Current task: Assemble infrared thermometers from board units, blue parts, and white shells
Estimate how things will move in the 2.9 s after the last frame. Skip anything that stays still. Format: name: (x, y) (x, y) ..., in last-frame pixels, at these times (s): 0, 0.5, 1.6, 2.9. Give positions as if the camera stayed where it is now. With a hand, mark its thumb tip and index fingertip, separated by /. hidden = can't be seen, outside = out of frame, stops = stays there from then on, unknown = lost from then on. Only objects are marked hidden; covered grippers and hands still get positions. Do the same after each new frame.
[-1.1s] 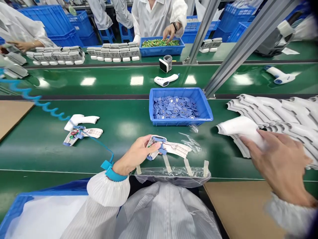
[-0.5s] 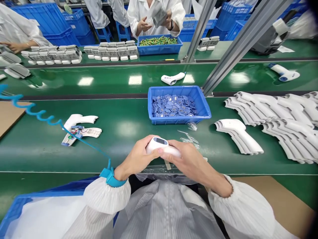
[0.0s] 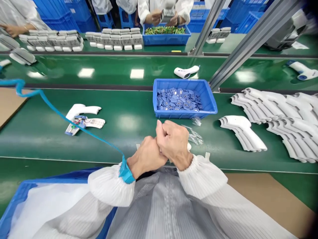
thermometer half with circuit board and blue parts: hidden hidden (157, 122) (158, 143)
white thermometer cover shell: (164, 142) (161, 142) (152, 125) (158, 147)
left hand: (164, 152)/(165, 152) (166, 147)/(161, 146) (159, 128)/(155, 127) (142, 128)/(147, 138)
right hand: (159, 124)/(166, 141) (167, 115)/(166, 131) (162, 119)/(154, 115) (164, 139)/(163, 150)

